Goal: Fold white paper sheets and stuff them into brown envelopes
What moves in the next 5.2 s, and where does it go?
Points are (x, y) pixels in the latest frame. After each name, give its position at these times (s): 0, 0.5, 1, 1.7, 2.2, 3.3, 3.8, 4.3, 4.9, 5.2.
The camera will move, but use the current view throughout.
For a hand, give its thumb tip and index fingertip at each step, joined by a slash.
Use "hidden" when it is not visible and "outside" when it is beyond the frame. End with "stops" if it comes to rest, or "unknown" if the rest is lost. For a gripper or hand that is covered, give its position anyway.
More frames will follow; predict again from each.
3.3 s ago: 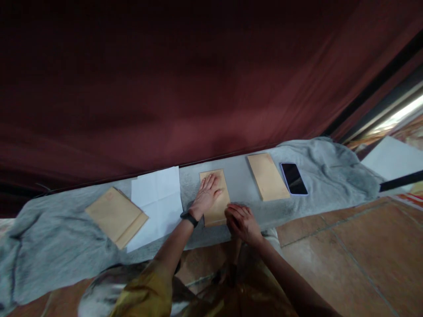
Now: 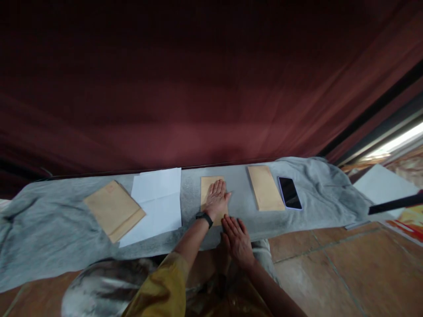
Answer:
left hand: (229, 194)/(225, 184) (221, 210)/(219, 199) (223, 240)/(219, 222) (218, 242)/(214, 222) (224, 224)/(223, 208) (207, 225)/(205, 210) (206, 224)/(205, 210) (229, 215)/(228, 203) (227, 189)/(224, 178) (219, 204)/(218, 191)

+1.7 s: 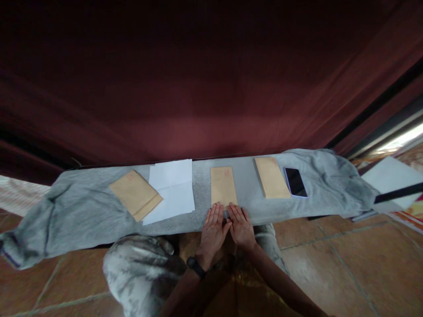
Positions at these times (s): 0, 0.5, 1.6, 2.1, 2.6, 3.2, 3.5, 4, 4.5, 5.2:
left hand: (228, 223)/(223, 207) (233, 208)/(231, 195) (218, 208)/(215, 196) (216, 208)/(215, 196) (237, 201)/(236, 190) (235, 178)/(232, 169) (228, 191)/(226, 180) (221, 205)/(217, 192) (222, 211)/(227, 201) (232, 223)/(235, 211)
right hand: (230, 221)/(227, 208) (232, 221)/(229, 209) (231, 220)/(229, 207) (230, 219)/(229, 207) (231, 220)/(229, 211) (231, 219)/(229, 206) (232, 219)/(229, 207) (232, 212)/(230, 201) (222, 185)/(220, 176) (222, 184)/(221, 174)

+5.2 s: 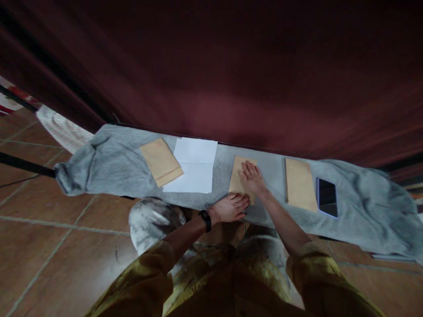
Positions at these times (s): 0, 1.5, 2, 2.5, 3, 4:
left hand: (246, 216)/(252, 205) (245, 214)/(251, 204) (240, 209)/(247, 202) (235, 200)/(238, 185) (258, 179)/(256, 166) (230, 195)/(228, 182)
right hand: (243, 174)/(243, 165) (247, 180)/(249, 170) (243, 205)/(248, 192) (242, 211)/(247, 197) stops

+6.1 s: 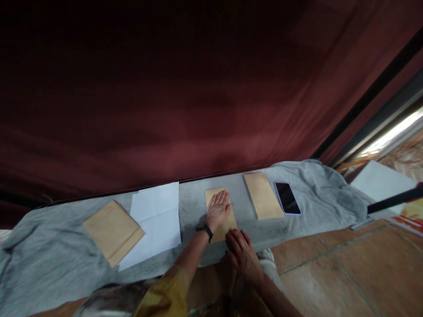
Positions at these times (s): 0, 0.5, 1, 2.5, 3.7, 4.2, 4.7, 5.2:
left hand: (229, 206)/(228, 195) (231, 210)/(231, 198) (233, 227)/(235, 214) (228, 268)/(227, 244) (231, 260)/(230, 241) stops
right hand: (232, 252)/(226, 236) (235, 250)/(229, 241) (237, 249)/(231, 241) (235, 254)/(231, 236) (222, 215)/(222, 203) (220, 207)/(224, 195) (223, 216)/(225, 203) (228, 226)/(227, 212)

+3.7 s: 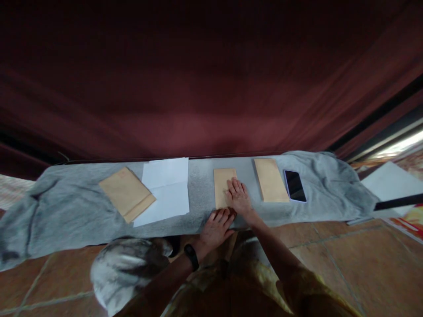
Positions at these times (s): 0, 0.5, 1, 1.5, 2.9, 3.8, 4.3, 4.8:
left hand: (234, 231)/(234, 216) (234, 230)/(236, 215) (234, 230)/(236, 216) (233, 230)/(235, 217) (240, 189)/(237, 177) (238, 207)/(241, 196) (237, 232)/(240, 212) (233, 234)/(238, 215)
right hand: (228, 192)/(229, 182) (227, 185)/(231, 175) (229, 193)/(233, 182) (233, 203)/(233, 191) (240, 210)/(240, 199) (243, 212)/(241, 199) stops

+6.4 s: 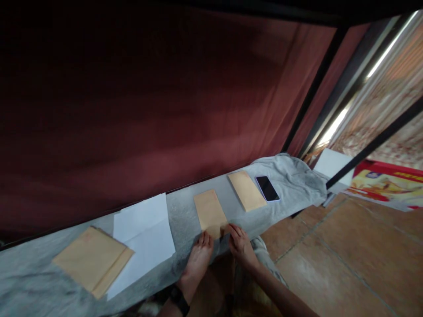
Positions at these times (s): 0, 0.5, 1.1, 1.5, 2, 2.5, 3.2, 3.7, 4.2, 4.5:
brown envelope: (211, 213) (219, 211) (247, 188) stops
white paper sheet: (143, 240) (143, 240) (143, 240) (143, 240) (143, 240) (141, 240) (145, 240) (194, 224) (201, 220) (202, 218)
left hand: (203, 248)/(212, 239) (214, 245)/(224, 235) (208, 250)/(215, 239) (207, 252)/(215, 238) (208, 252)/(215, 239) (178, 254)/(170, 242) (175, 255)/(179, 246) (221, 245)/(224, 238) (214, 241)/(205, 228) (214, 239)/(205, 226)
right hand: (233, 239)/(225, 227) (226, 228)/(225, 233) (250, 198)/(253, 205) (252, 201)/(251, 209) (253, 201)/(250, 209) (250, 213)/(249, 215) (250, 214)/(248, 214) (220, 225)/(220, 228) (224, 222)/(223, 219) (226, 221)/(226, 217)

